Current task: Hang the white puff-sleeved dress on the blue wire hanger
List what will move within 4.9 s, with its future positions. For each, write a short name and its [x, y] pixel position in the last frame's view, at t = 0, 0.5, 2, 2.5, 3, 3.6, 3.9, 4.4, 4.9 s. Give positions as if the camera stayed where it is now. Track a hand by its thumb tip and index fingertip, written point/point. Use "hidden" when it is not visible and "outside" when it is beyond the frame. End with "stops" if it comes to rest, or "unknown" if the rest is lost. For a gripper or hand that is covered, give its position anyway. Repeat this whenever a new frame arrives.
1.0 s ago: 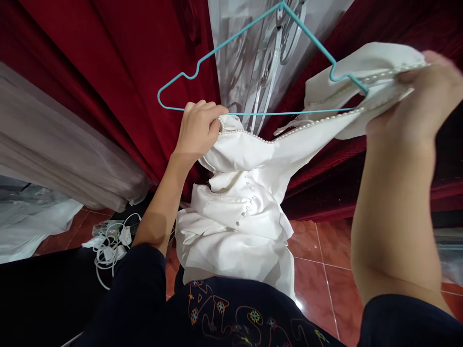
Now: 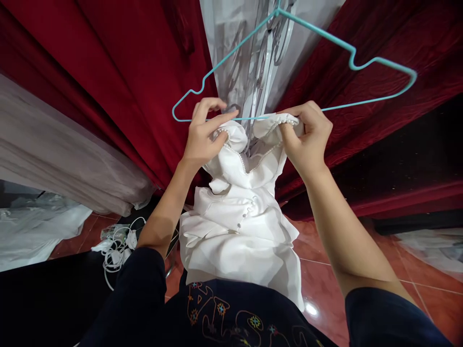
blue wire hanger: [281, 73] [283, 71] [282, 73] [276, 72] [269, 72] [267, 76] [264, 73] [272, 71] [269, 74]

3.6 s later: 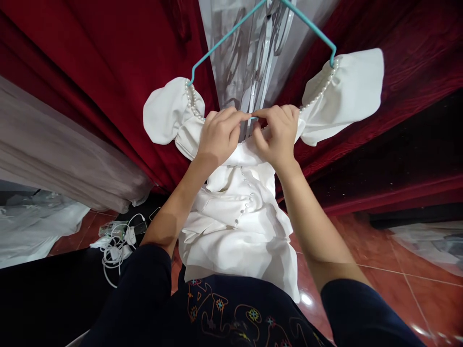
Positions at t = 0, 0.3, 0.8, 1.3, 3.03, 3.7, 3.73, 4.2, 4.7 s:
blue wire hanger: [265, 67] [263, 64] [271, 62] [268, 64] [273, 62] [282, 63] stops
left hand: [234, 121]/[248, 122] [226, 111]/[238, 107] [157, 62]/[174, 65] [201, 136]/[211, 134] [221, 115]/[230, 116] [227, 130]/[236, 122] [228, 135]/[234, 128] [170, 115]/[169, 125] [165, 77]/[153, 104]
right hand: [255, 126]/[250, 122] [253, 124]/[244, 117] [260, 122]/[250, 120] [260, 121]/[249, 115] [361, 112]/[356, 105] [283, 116]/[269, 113] [283, 115]/[268, 112] [280, 112]/[267, 110] [279, 116]/[267, 109]

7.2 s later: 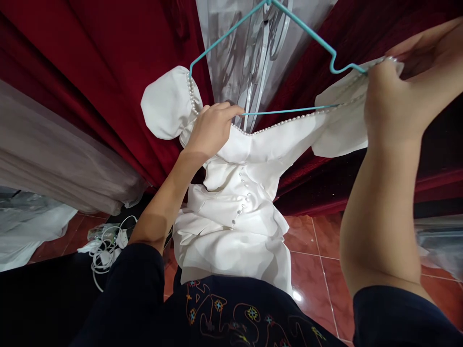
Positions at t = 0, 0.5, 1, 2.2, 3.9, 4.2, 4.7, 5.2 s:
blue wire hanger: [263, 66] [263, 68] [262, 67] [270, 67] [263, 65] [266, 66] [278, 67] [275, 69]
left hand: [226, 117]/[245, 117] [221, 118]/[241, 121] [223, 119]/[242, 118] [164, 120]/[175, 122] [209, 119]/[224, 118] [216, 117]/[228, 119] [207, 130]/[223, 123] [145, 71]/[144, 100]

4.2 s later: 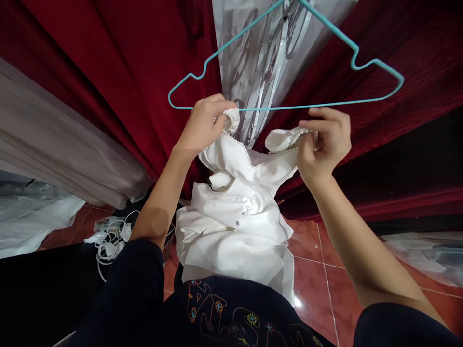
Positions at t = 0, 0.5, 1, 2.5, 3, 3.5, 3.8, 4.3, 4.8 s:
white puff-sleeved dress: [237, 204] [242, 206] [243, 205] [243, 202] [244, 203] [244, 203] [245, 204] [248, 204] [244, 203]
blue wire hanger: [282, 64] [296, 65] [291, 67] [280, 61] [279, 63] [281, 64] [279, 66] [278, 63] [285, 65]
left hand: [226, 116]/[238, 118] [217, 128]/[234, 122] [158, 67]/[155, 96] [235, 115]/[253, 118] [234, 114]/[252, 120] [235, 115]/[252, 119] [237, 119]/[252, 123] [222, 85]/[231, 69] [194, 67]/[196, 75]
right hand: [307, 135]/[299, 127] [294, 114]/[285, 116] [289, 114]/[282, 115] [410, 89]/[455, 63] [395, 38]/[395, 32] [305, 103]/[289, 93] [267, 129]/[255, 118] [265, 119]/[275, 95] [280, 117]/[285, 93]

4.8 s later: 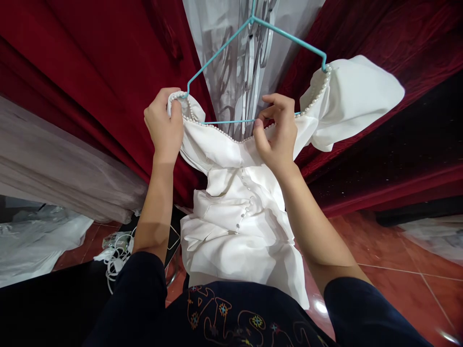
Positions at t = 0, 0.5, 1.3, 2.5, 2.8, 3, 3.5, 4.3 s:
blue wire hanger: [255, 77] [247, 79] [249, 78] [241, 78] [248, 77] [255, 77] [262, 78] [262, 80]
left hand: [176, 89]/[180, 94] [144, 98]/[149, 116] [208, 118]/[215, 123] [199, 125]/[210, 124] [206, 127]/[219, 124] [210, 128]/[223, 125] [195, 153]/[193, 151] [196, 72]/[187, 74]
right hand: [259, 122]/[261, 100] [249, 128]/[249, 108] [249, 129]/[246, 121] [347, 84]/[343, 77] [296, 130]/[296, 127] [271, 119]/[256, 110] [259, 124]/[249, 117] [258, 127]/[248, 123]

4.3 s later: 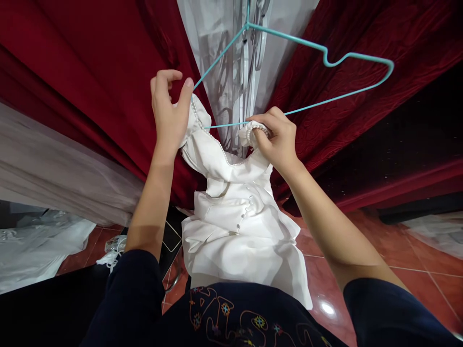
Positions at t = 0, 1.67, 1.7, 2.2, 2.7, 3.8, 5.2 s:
blue wire hanger: [258, 82] [240, 81] [239, 82] [246, 79] [243, 77] [245, 78] [239, 80]
left hand: [192, 77]/[184, 78] [214, 127]/[227, 130] [213, 127]/[227, 129] [226, 123]/[231, 126] [236, 116]/[239, 119] [170, 92]/[171, 87] [209, 125]/[220, 125]
right hand: [255, 127]/[245, 124] [307, 51]/[296, 48] [307, 53]/[294, 46] [247, 119]/[246, 101] [239, 118]/[249, 102] [241, 111]/[247, 106] [314, 80]/[314, 65]

